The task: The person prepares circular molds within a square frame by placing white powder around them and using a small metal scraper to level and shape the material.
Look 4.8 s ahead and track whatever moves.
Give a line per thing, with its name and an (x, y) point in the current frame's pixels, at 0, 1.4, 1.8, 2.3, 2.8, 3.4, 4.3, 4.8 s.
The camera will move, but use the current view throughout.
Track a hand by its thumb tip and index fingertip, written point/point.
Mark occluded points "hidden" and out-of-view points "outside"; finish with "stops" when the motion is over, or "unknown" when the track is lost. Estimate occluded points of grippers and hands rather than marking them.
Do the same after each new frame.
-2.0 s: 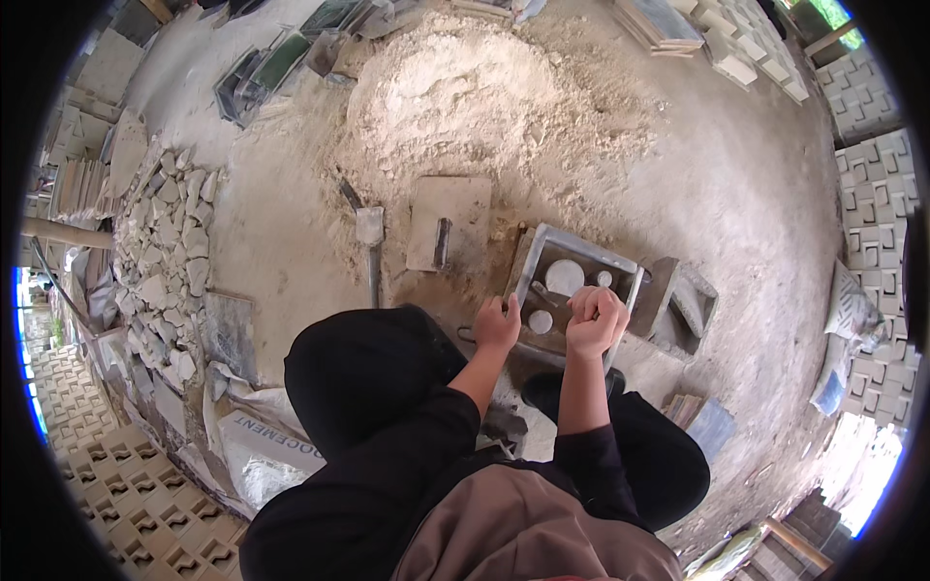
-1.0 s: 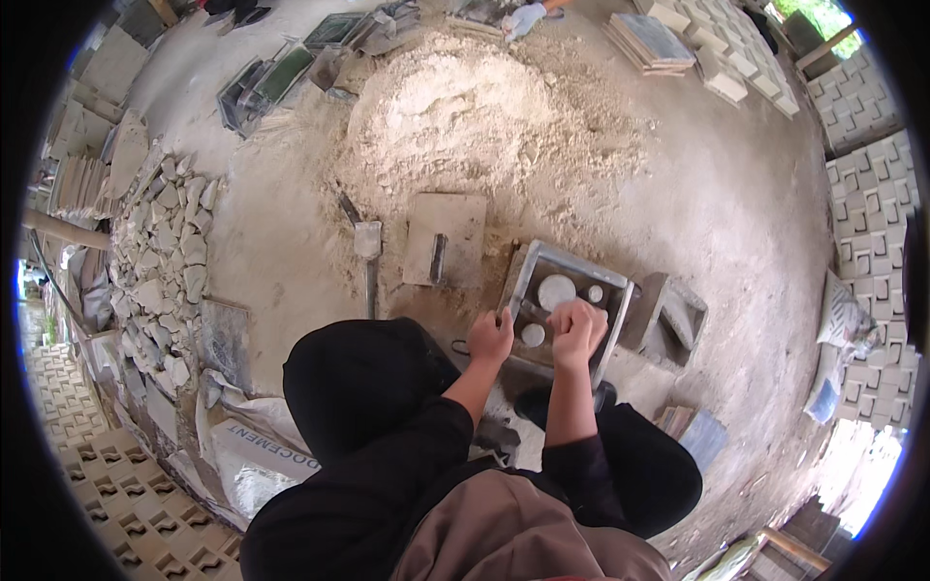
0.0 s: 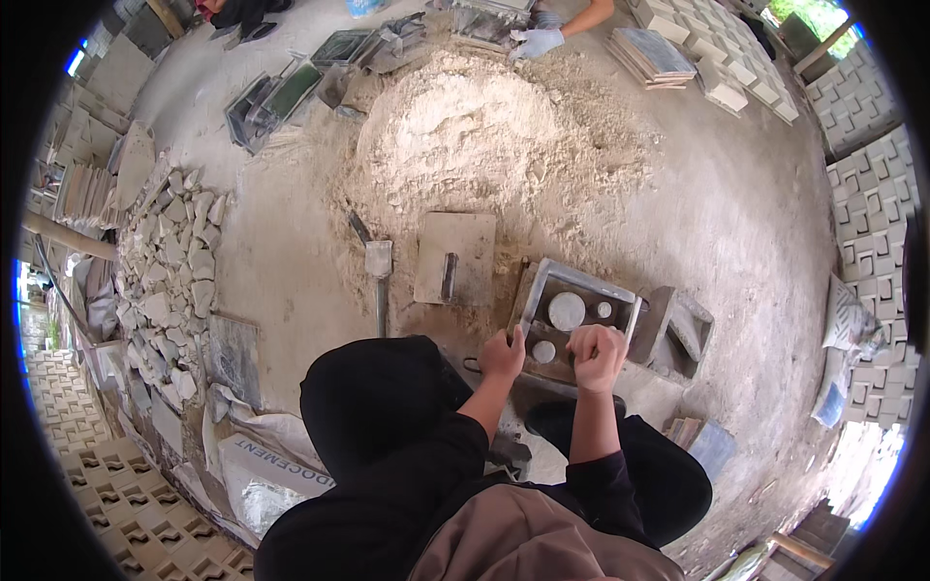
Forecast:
small metal tamping tool with rod handle: (570, 346) (562, 332) (569, 333) (563, 335) (557, 342) (561, 327) (560, 343) (552, 353)
right hand: (601, 325)/(586, 355) (600, 312)/(583, 340) (611, 316)/(585, 345) (620, 319)/(578, 349) (587, 323)/(574, 356) (594, 304)/(582, 332) (590, 323)/(579, 351) (575, 338)/(566, 367)

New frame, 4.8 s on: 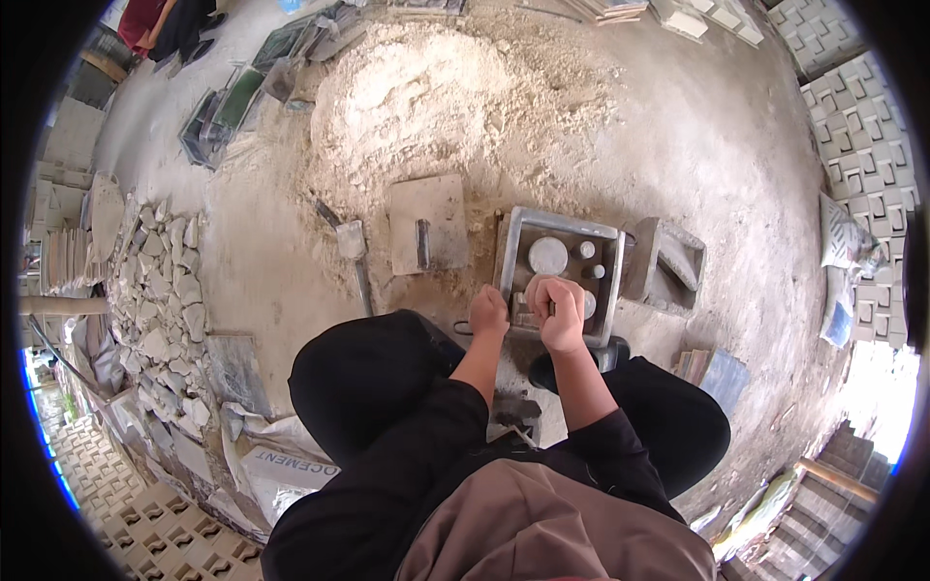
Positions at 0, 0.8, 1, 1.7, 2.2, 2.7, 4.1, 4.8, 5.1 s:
small metal tamping tool with rod handle: (532, 302) (525, 315) (557, 327) (553, 349) (533, 345) (542, 328) (532, 332) stops
left hand: (491, 287)/(495, 296) (490, 286)/(492, 294) (491, 283)/(494, 291) (475, 271)/(490, 281) (528, 240)/(503, 238) (542, 216)/(523, 223) (528, 262)/(517, 264) (513, 276)/(507, 270) (512, 277)/(507, 271)
right hand: (553, 282)/(550, 314) (540, 311)/(549, 337) (583, 311)/(576, 338) (569, 347)/(568, 364) (554, 342)/(554, 361) (570, 322)/(564, 340) (555, 335)/(562, 353) (576, 316)/(561, 342) (577, 317)/(558, 349)

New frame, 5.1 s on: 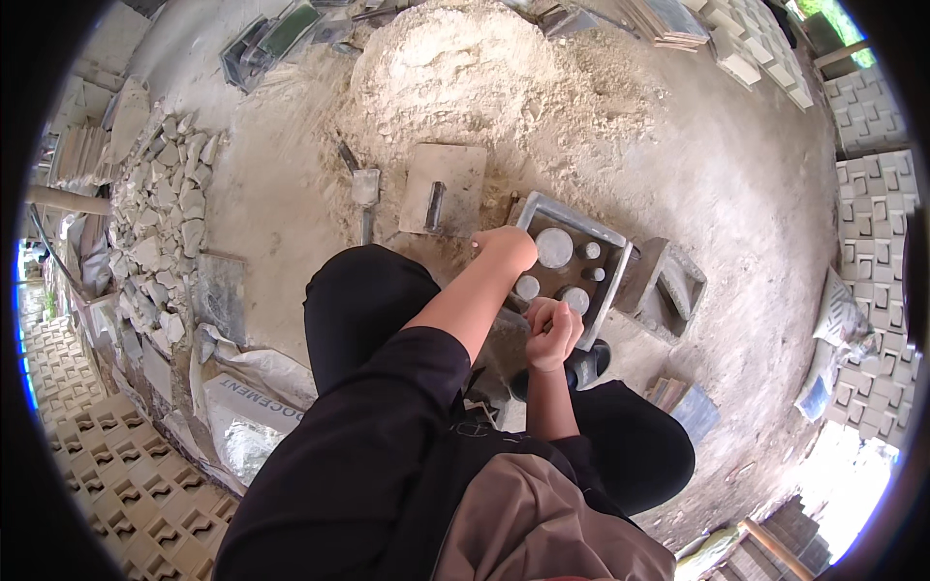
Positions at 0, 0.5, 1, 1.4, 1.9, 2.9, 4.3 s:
small metal tamping tool with rod handle: (525, 311) (543, 318) (578, 327) (567, 317) (572, 315) (579, 285) (602, 279)
right hand: (572, 307)/(545, 335) (588, 319)/(569, 351) (624, 320)/(604, 347) (606, 317)/(589, 342) (623, 316)/(593, 337) (602, 299)/(590, 313) (640, 291)/(626, 310)

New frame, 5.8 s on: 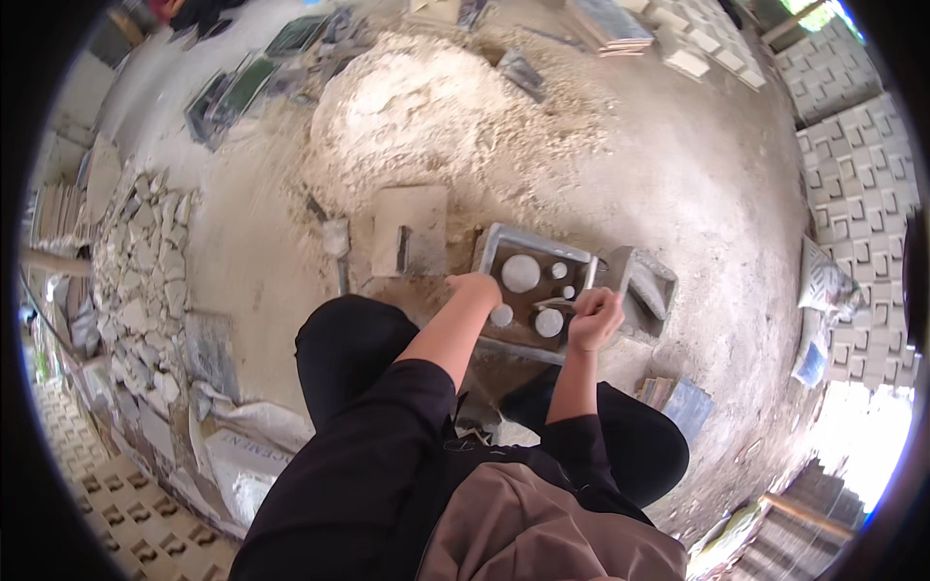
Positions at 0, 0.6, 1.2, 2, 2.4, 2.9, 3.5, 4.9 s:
small metal tamping tool with rod handle: (565, 305) (566, 289) (564, 286) (547, 276) (554, 279) (552, 255) (551, 265) (556, 296)
left hand: (484, 303)/(478, 298) (477, 296)/(474, 291) (484, 295)/(477, 286) (562, 254)/(548, 275) (557, 251)/(544, 275) (568, 234)/(561, 258) (556, 235)/(549, 255) (573, 278)/(561, 296)
right hand: (619, 292)/(590, 314) (606, 272)/(586, 301) (596, 262)/(578, 294) (607, 306)/(610, 304) (564, 291)/(562, 296) (568, 291)/(562, 295) (576, 293)/(571, 298) (575, 296)/(569, 304)

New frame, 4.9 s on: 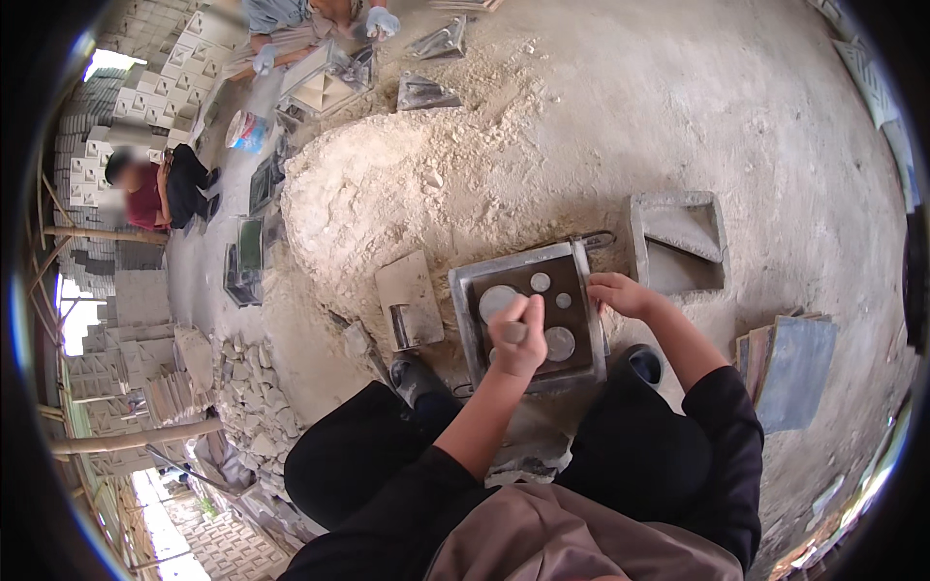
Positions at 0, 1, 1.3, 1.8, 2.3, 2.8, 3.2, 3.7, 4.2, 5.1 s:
small metal tamping tool with rod handle: (516, 330) (509, 336) (494, 322) (493, 313) (489, 289) (491, 254) (502, 298) (526, 328) (521, 349) (529, 370)
left hand: (529, 299)/(525, 326) (530, 302)/(524, 331) (498, 298)/(494, 325) (504, 285)/(508, 298) (511, 248)/(509, 285) (510, 220)/(503, 256) (534, 277)/(512, 304) (556, 327)/(533, 336) (542, 363)/(527, 362) (541, 435)/(540, 424)

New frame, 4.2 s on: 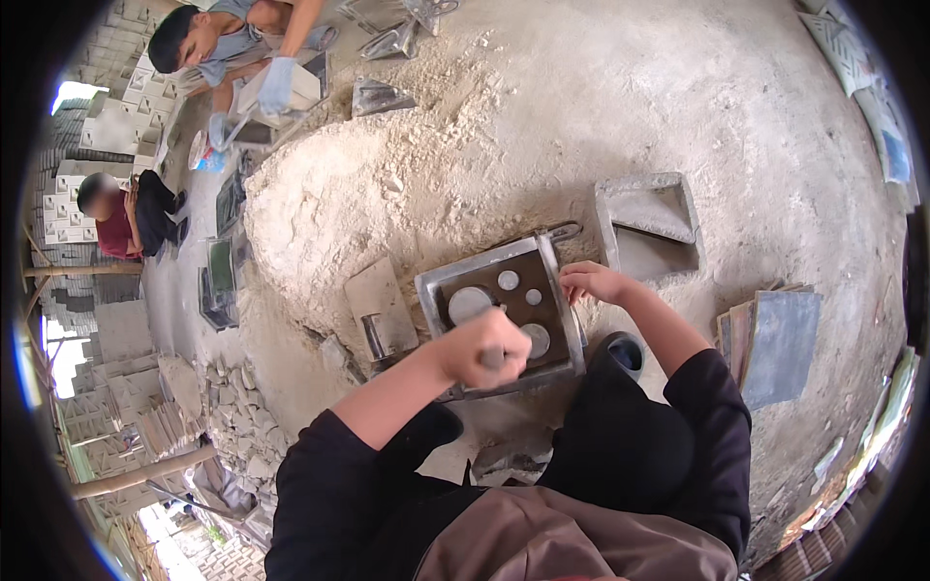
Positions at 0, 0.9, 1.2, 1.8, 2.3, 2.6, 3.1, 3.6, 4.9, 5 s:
small metal tamping tool with rod handle: (493, 353) (505, 372) (509, 369) (501, 297) (450, 294) (462, 305) (471, 301) (477, 322) (487, 330) (484, 342)
left hand: (516, 366)/(500, 366) (524, 436)/(521, 425) (536, 399)/(522, 394) (439, 313)/(432, 313) (456, 319)/(466, 326) stops
right hand: (563, 276)/(566, 289) (569, 282)/(571, 298) (564, 278)/(569, 274) (507, 243)/(512, 251) (438, 241)/(455, 269) (481, 252)/(505, 297) (483, 255)/(503, 289) (492, 282)/(509, 317) (505, 283)/(522, 316) (503, 303)/(519, 337)

